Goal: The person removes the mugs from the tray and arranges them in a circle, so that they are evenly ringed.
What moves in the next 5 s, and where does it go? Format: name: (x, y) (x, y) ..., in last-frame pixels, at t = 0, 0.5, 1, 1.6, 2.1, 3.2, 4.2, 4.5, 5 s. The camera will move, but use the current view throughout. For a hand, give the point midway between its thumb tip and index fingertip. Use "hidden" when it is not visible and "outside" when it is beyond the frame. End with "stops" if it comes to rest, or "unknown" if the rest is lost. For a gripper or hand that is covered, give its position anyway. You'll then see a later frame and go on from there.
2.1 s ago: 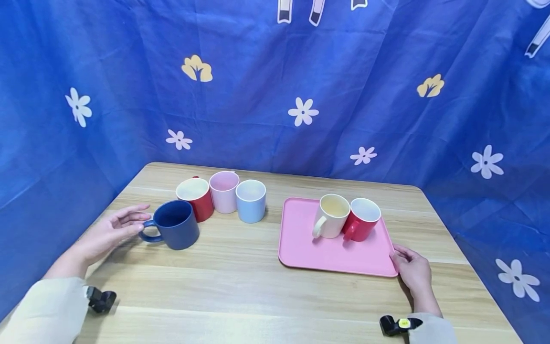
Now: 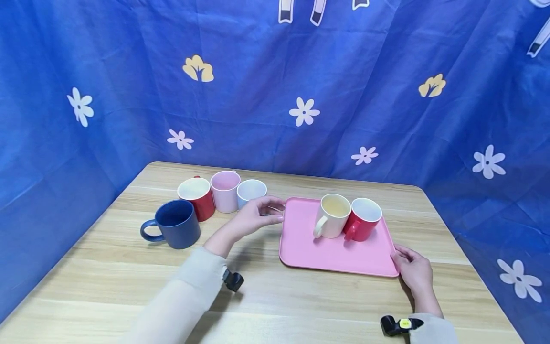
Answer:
cream mug: (333, 216) (333, 216) (333, 216) (333, 215) (326, 212) (292, 227) (237, 237) (225, 240) (211, 239)
left hand: (269, 212) (294, 224) (307, 231) (308, 229) (299, 225) (254, 242) (196, 253) (183, 257) (169, 256)

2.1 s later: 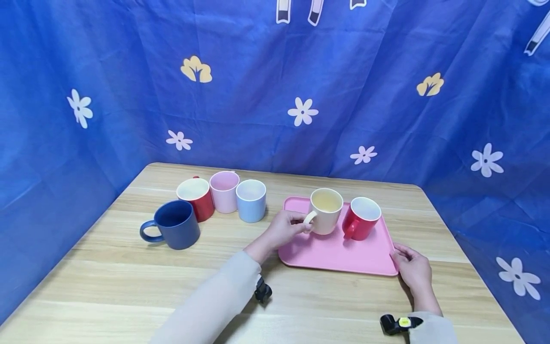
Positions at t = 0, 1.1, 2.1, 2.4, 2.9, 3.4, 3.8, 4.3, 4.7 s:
cream mug: (325, 211) (291, 227) (235, 237) (223, 240) (210, 239) stops
left hand: (298, 225) (253, 242) (195, 254) (182, 257) (168, 256) (166, 255) (165, 256) (164, 254) (160, 244)

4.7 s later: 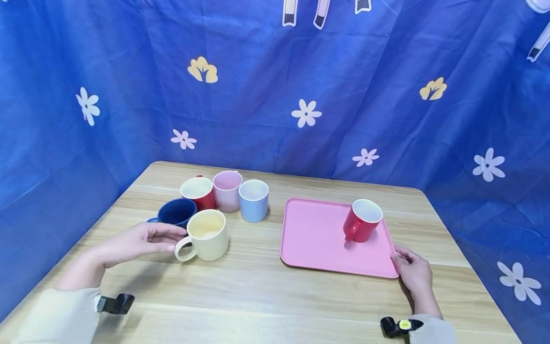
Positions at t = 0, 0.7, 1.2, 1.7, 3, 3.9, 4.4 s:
red mug with white interior: (364, 220) (364, 220) (364, 220) (364, 220) (364, 220) (358, 221) (336, 213)
left hand: (164, 241) (200, 207) (254, 201) (296, 206) (341, 235) (336, 234) (313, 229)

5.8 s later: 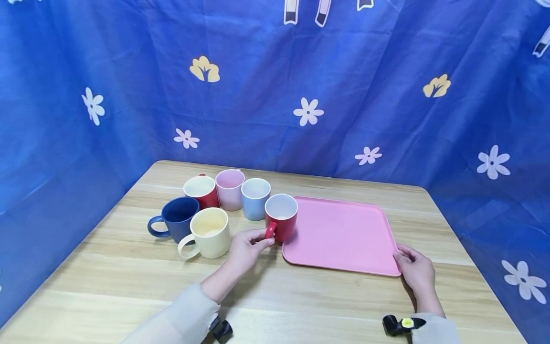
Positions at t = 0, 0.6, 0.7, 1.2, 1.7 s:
red mug with white interior: (281, 218) (264, 222) (263, 222) (251, 223) (247, 222)
left hand: (259, 238) (246, 244) (245, 244) (238, 244) (235, 244)

